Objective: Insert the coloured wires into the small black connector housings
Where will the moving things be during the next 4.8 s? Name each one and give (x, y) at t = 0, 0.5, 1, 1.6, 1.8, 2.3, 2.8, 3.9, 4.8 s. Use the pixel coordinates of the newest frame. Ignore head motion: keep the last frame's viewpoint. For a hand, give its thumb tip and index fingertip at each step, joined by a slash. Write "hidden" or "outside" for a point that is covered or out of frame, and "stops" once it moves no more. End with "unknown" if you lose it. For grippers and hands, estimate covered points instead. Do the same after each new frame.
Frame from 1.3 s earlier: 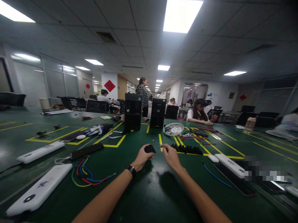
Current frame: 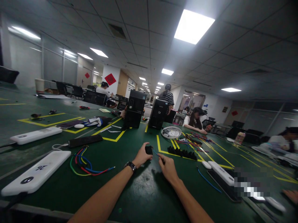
small black connector housing: (149, 150) (149, 150) (149, 149) (149, 147) (149, 146) (149, 145) (153, 149) (153, 151) (142, 147)
left hand: (153, 156)/(150, 143) (153, 157)/(150, 144) (154, 154)/(151, 142) (154, 147)/(153, 145) (153, 147)/(153, 144) (153, 145)/(151, 140) (157, 147)/(153, 140) (151, 144)/(153, 142) (140, 140)/(142, 141)
right hand: (160, 158)/(155, 153) (160, 158)/(155, 153) (160, 159)/(154, 153) (160, 158)/(155, 153) (158, 159)/(152, 155) (158, 159)/(152, 154) (158, 157)/(156, 161) (154, 156)/(151, 163) (159, 155)/(155, 161)

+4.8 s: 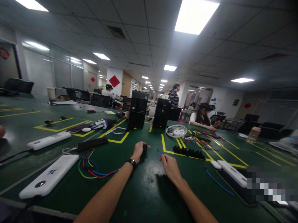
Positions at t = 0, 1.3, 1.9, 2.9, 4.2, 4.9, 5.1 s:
small black connector housing: (144, 149) (128, 141) (132, 138) stops
small black connector housing: (176, 149) (176, 149) (176, 149) (169, 152) (161, 157) stops
blue wire: (160, 159) (113, 154) (95, 165) stops
blue wire: (217, 183) (217, 183) (217, 183) (183, 156) (168, 158) stops
left hand: (143, 142)/(145, 143) (127, 144)/(130, 139) (130, 142)/(133, 138) (173, 158)/(170, 149) (163, 164)/(164, 153) (165, 164)/(165, 153) (165, 164)/(166, 154)
right hand: (162, 157)/(159, 163) (116, 156)/(116, 156) (147, 151)/(143, 151) (187, 157)/(184, 159) (170, 161)/(166, 157) (169, 161)/(164, 155) (170, 162)/(166, 153)

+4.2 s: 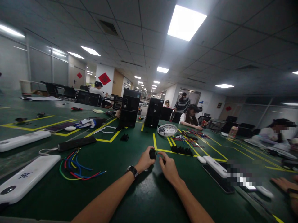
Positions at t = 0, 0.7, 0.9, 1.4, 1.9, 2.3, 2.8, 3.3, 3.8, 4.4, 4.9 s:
blue wire: (159, 155) (159, 155) (159, 156) (159, 157) hidden hidden hidden (155, 159) (153, 161) (155, 157) (155, 157)
left hand: (155, 160)/(155, 149) (156, 160)/(156, 149) (156, 160)/(158, 150) (157, 161)/(159, 153) (156, 162)/(159, 155) (157, 162)/(159, 154) (152, 144)/(155, 146) (150, 148)/(153, 151) (147, 149)/(150, 150) (150, 147)/(154, 149) (149, 146)/(153, 148)
right hand: (161, 157)/(157, 153) (160, 157)/(156, 151) (161, 158)/(157, 149) (161, 159)/(157, 150) (162, 160)/(156, 152) (162, 160)/(156, 152) (163, 156)/(160, 151) (158, 156)/(156, 163) (153, 160)/(151, 165) (156, 158)/(153, 164) (156, 157)/(154, 164)

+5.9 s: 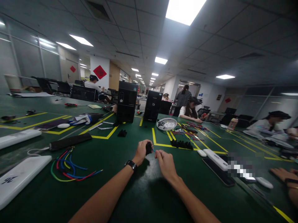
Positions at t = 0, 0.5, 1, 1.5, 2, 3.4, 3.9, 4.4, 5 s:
small black connector housing: (149, 148) (142, 144) (146, 143) (134, 135) (132, 133) stops
blue wire: (155, 152) (158, 155) (158, 167) (158, 167) (158, 167) (158, 167) (167, 167) hidden hidden
bunch of coloured wires: (71, 175) (71, 175) (71, 175) (71, 175) (71, 175) hidden (130, 166) (205, 183) (218, 183)
green and yellow wire: (55, 177) (55, 177) (55, 177) (55, 177) (55, 177) hidden (141, 183) hidden hidden
left hand: (149, 141)/(152, 144) (140, 137)/(143, 138) (145, 134)/(145, 135) (66, 146)/(74, 139) (52, 156)/(71, 152) unknown
right hand: (157, 151)/(155, 159) (158, 155)/(157, 163) (146, 149)/(144, 139) (133, 137)/(134, 132) (130, 134)/(130, 128) (164, 157)/(163, 148) (177, 168)/(177, 170) (215, 175)/(214, 177) (209, 177)/(205, 175)

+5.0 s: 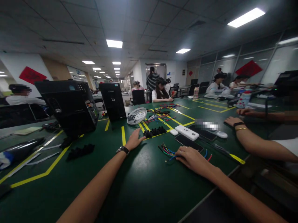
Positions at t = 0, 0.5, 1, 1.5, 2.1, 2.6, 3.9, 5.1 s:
small black connector housing: (148, 134) (145, 135) (142, 143) (127, 155) (109, 160) (102, 156) (106, 159) (103, 164)
green and yellow wire: hidden hidden hidden hidden (128, 143) (107, 161) (121, 168) (101, 167)
left hand: (145, 137)/(142, 129) (148, 138)/(145, 133) (145, 147)/(141, 141) (132, 160)/(126, 151) (101, 155)/(99, 152) (91, 153)/(93, 152) (95, 158)/(100, 151) (88, 160)/(89, 157)
right hand: (177, 158)/(175, 157) (179, 147)/(179, 149) (180, 140)/(180, 141) (174, 156)/(172, 155) (129, 145)/(127, 143) (107, 160)/(102, 152) (110, 164)/(102, 154) (99, 164)/(103, 173)

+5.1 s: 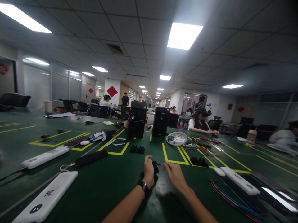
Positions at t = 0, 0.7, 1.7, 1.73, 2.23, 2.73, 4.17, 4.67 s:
small black connector housing: (155, 167) (153, 163) (158, 156) (157, 155) (149, 148) (148, 148) (151, 151) (151, 151)
small black connector housing: (195, 161) (195, 161) (195, 161) (195, 161) (195, 161) (195, 161) hidden (163, 170)
green and yellow wire: (167, 167) (170, 183) (166, 180) (166, 180) (153, 180) (135, 179) hidden (113, 184)
left hand: (152, 158)/(152, 156) (149, 157)/(148, 154) (161, 175)/(162, 168) (162, 181)/(164, 174) (143, 178)/(145, 180) (128, 176)/(131, 179) unknown
right hand: (164, 164)/(163, 172) (159, 172)/(156, 178) (156, 160)/(156, 154) (155, 158)/(155, 153) (148, 151)/(148, 144) (148, 151)/(148, 144) (178, 161)/(178, 157) (166, 172)/(163, 168)

